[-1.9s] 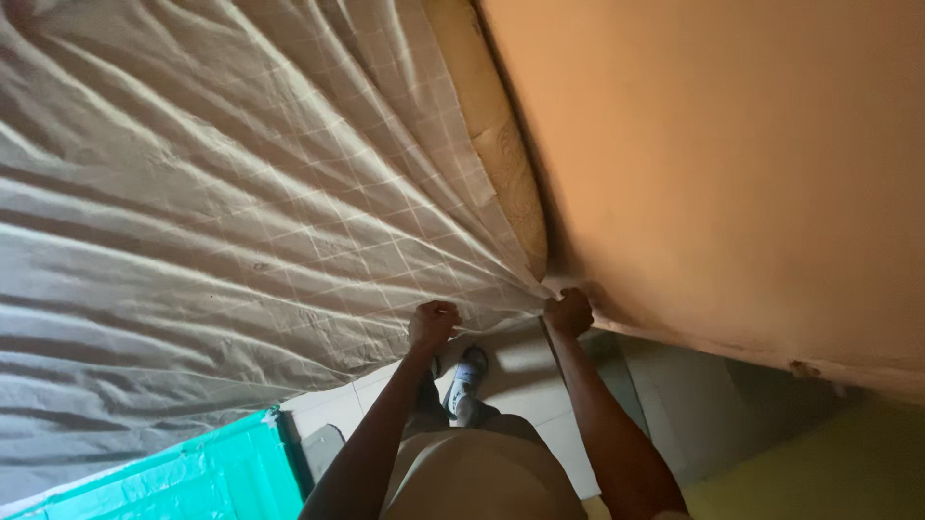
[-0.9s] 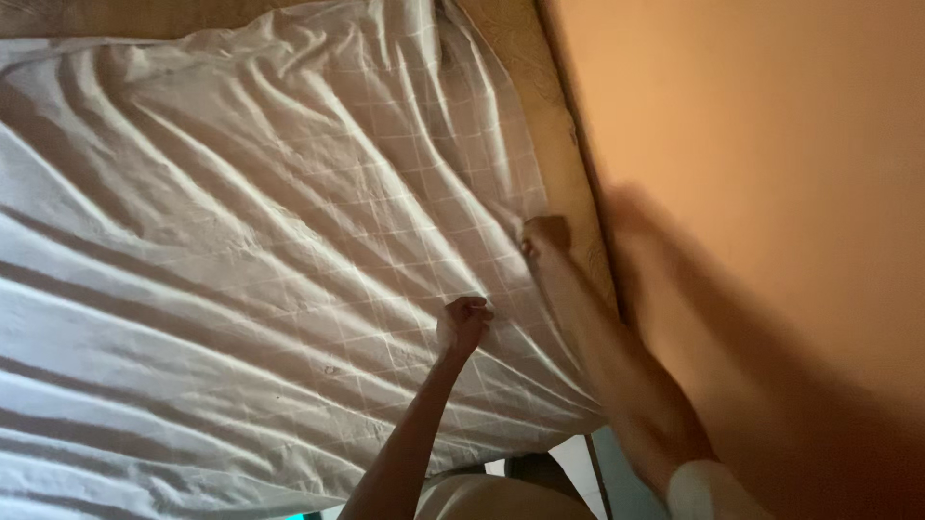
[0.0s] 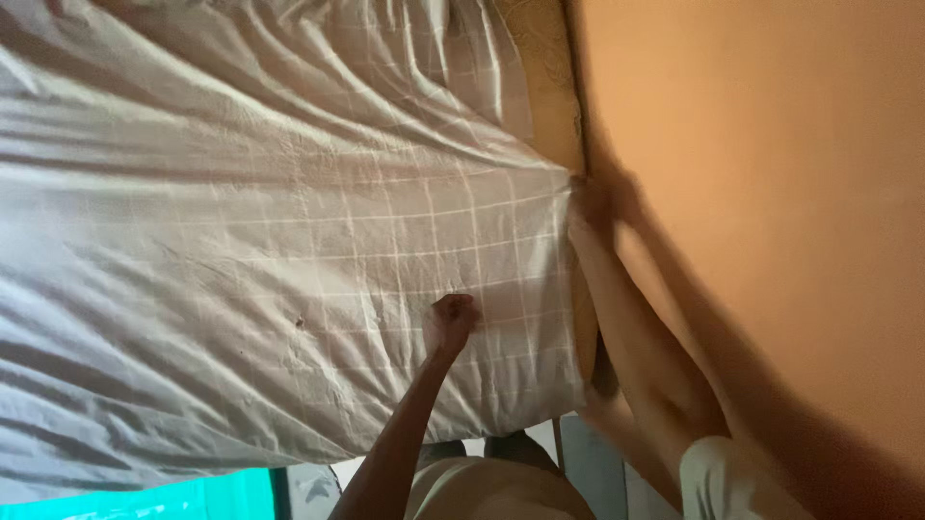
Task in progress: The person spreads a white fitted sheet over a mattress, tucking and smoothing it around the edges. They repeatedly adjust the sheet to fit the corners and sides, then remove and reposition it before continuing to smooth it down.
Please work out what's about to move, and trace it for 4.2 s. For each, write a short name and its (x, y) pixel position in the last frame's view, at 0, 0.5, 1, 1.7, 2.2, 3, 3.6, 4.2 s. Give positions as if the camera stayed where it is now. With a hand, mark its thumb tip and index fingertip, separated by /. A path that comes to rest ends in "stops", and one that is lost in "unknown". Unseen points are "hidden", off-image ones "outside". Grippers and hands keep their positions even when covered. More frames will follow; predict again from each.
white checked bed sheet: (267, 224) (268, 268) (256, 326) (258, 349) (260, 354) (216, 333) (200, 323) (246, 317)
left hand: (473, 306)/(471, 300) (447, 365)/(443, 354) (426, 419)/(423, 410) (399, 461)/(394, 457) (411, 470)/(415, 470) (317, 413)/(338, 382) (201, 440)/(207, 429) (306, 473)/(311, 465)
right hand: (571, 186)/(576, 195) (550, 324)/(558, 329) (562, 347)/(573, 349) (557, 434)/(571, 408) (548, 354)/(555, 348) (548, 317)/(555, 312) (541, 279)/(546, 276) (561, 387)/(563, 390)

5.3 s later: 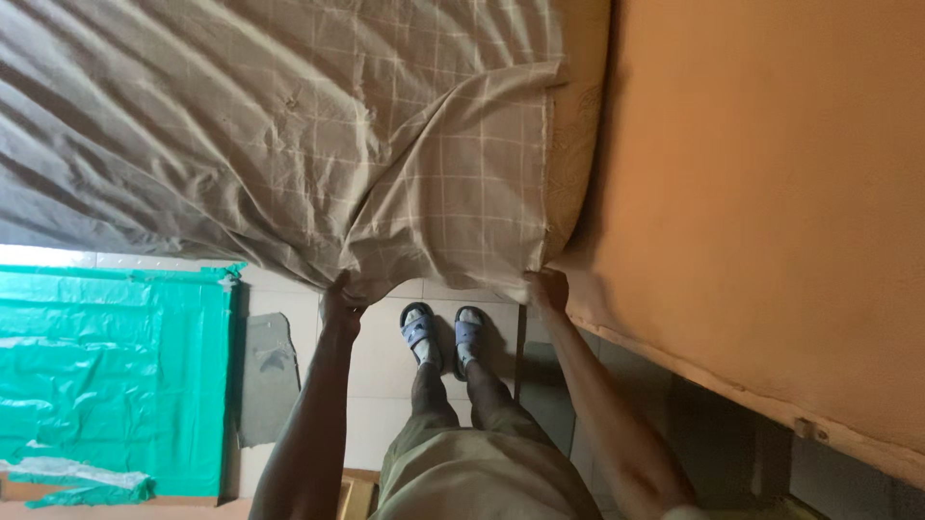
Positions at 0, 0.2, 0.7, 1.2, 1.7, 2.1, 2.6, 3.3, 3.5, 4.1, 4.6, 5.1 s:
white checked bed sheet: (289, 130) (290, 129) (299, 144) (303, 149) (325, 178) (323, 179) (283, 95) (283, 95) (283, 95) (186, 86) (167, 56) (21, 11)
left hand: (344, 271)/(348, 274) (332, 274)/(337, 273) (351, 287)/(342, 284) (339, 282)/(327, 279) (339, 272)/(320, 277) (336, 271)/(330, 282) (331, 317)/(331, 318) (227, 259)/(235, 257) (202, 247)/(212, 253) (98, 267)/(110, 265) (32, 324)/(53, 320) (23, 253)/(37, 253)
right hand: (524, 274)/(527, 283) (535, 279)/(535, 282) (526, 301)/(532, 294) (525, 289)/(527, 284) (518, 275)/(531, 283) (524, 290)/(534, 293) (511, 306)/(517, 312) (290, 243)/(290, 235) (239, 230)/(241, 224) (195, 210)/(203, 204) (238, 222)/(239, 202) (51, 213)/(60, 205)

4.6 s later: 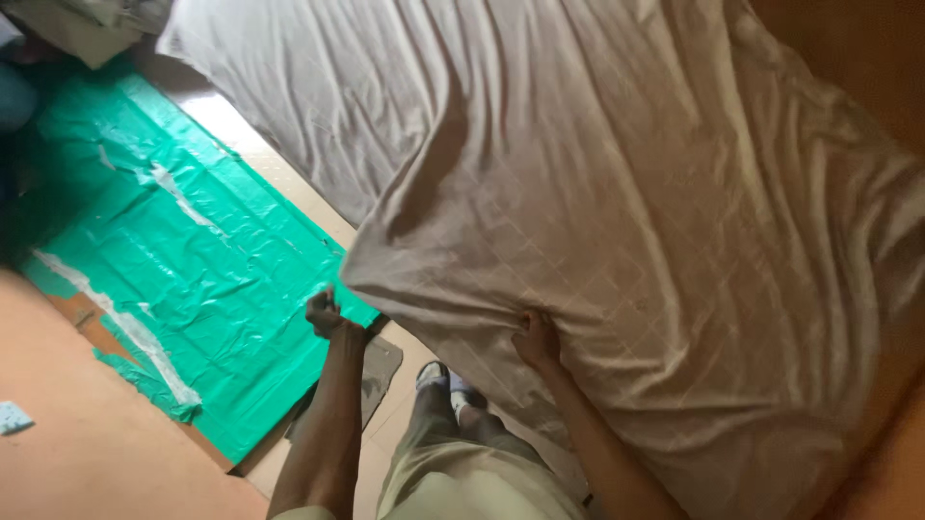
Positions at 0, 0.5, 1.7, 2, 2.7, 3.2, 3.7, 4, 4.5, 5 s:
white checked bed sheet: (585, 217) (548, 152) (415, 31) (447, 55) (400, 10) outside outside outside outside outside
left hand: (320, 294)/(326, 294) (349, 235)/(351, 237) (300, 167)/(306, 175) (306, 167)/(313, 182) (225, 178)/(237, 179) (209, 138)/(218, 138) (218, 106)/(221, 105) (242, 97)/(252, 106) (162, 49)/(179, 51) (133, 12)/(157, 29)
right hand: (517, 335)/(523, 317) (429, 256)/(432, 250) (287, 89)/(304, 100) (261, 95)/(278, 116) (243, 130)/(249, 127) (214, 82)/(223, 74) (147, 4)/(160, 11) outside outside outside

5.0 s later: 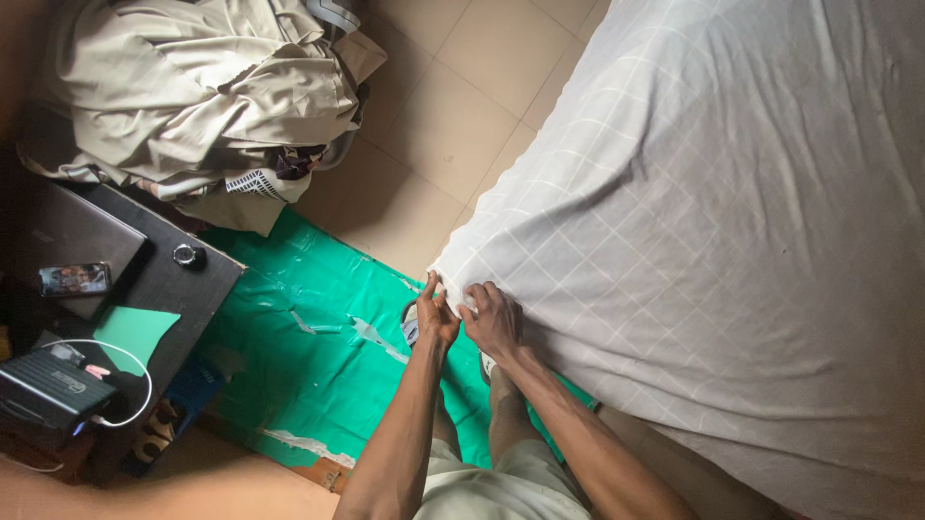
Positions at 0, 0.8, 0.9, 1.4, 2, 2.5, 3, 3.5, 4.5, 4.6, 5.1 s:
white checked bed sheet: (715, 238) (710, 237) (742, 229) (742, 229) (742, 229) (742, 229) (742, 229) outside outside outside (921, 16)
left hand: (432, 274)/(446, 277) (366, 261)/(375, 257) (357, 257)/(365, 258) (405, 260)/(414, 251) (513, 109)/(518, 112) outside outside outside outside outside outside
right hand: (460, 308)/(467, 296) (454, 305)/(455, 297) (457, 300)/(458, 292) (480, 260)/(482, 257) (606, 131)/(602, 130) outside outside outside outside outside outside

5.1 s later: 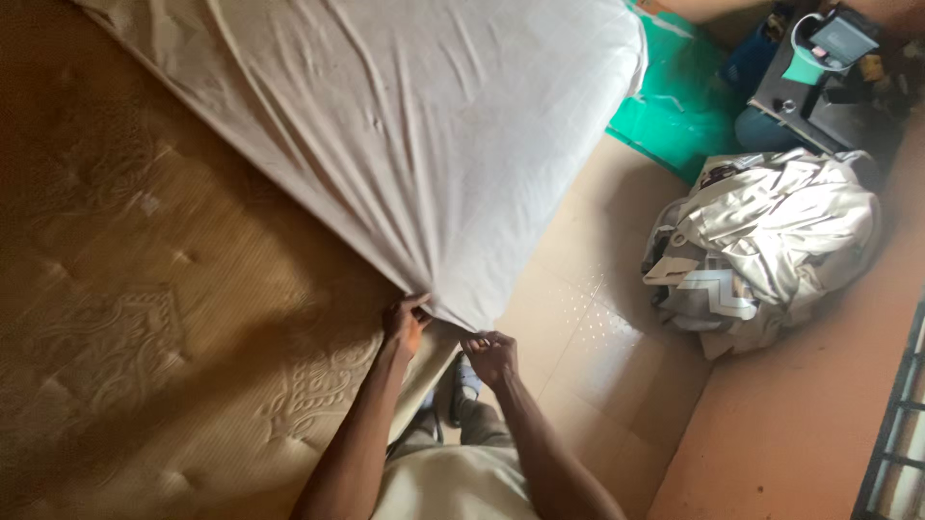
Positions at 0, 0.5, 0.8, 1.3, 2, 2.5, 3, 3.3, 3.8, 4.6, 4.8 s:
white checked bed sheet: (412, 116) (401, 112) (381, 110) (373, 97) (394, 92) (388, 93) (376, 101) (377, 106) (373, 89) (382, 107) (385, 107)
left hand: (424, 294)/(423, 292) (416, 296)/(417, 293) (418, 299)/(421, 298) (415, 309)/(415, 309) (365, 229)/(357, 242) (346, 258)/(352, 264) (374, 269)/(375, 282) (384, 279)/(384, 283) (426, 275)/(431, 269) (408, 314)/(412, 312) (406, 313)/(402, 313)
right hand: (489, 328)/(484, 327) (503, 335)/(499, 338) (528, 363)/(529, 364) (466, 345)/(441, 350) (455, 335)/(452, 337) (453, 347)/(447, 349) (463, 346)/(484, 340) (446, 344)/(485, 313) (505, 348)/(506, 349) (479, 368)/(480, 369) (453, 367)/(458, 370)

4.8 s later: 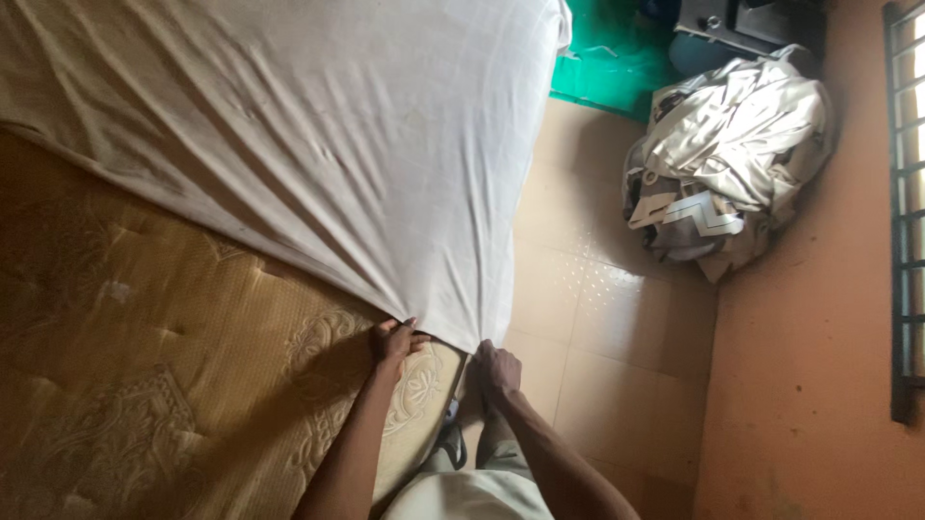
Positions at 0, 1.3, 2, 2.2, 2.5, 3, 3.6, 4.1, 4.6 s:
white checked bed sheet: (332, 130) (324, 122) (313, 108) (313, 108) (313, 108) (313, 108) (313, 108) outside outside
left hand: (413, 322)/(408, 323) (370, 301)/(371, 296) (453, 195)/(454, 194) (540, 132)/(540, 134) (613, 61)/(611, 62) outside outside outside outside
right hand: (474, 360)/(480, 362) (423, 334)/(414, 324) (514, 192)/(510, 197) (590, 127)/(586, 130) (650, 48)/(647, 50) outside outside (551, 21)/(553, 27) outside

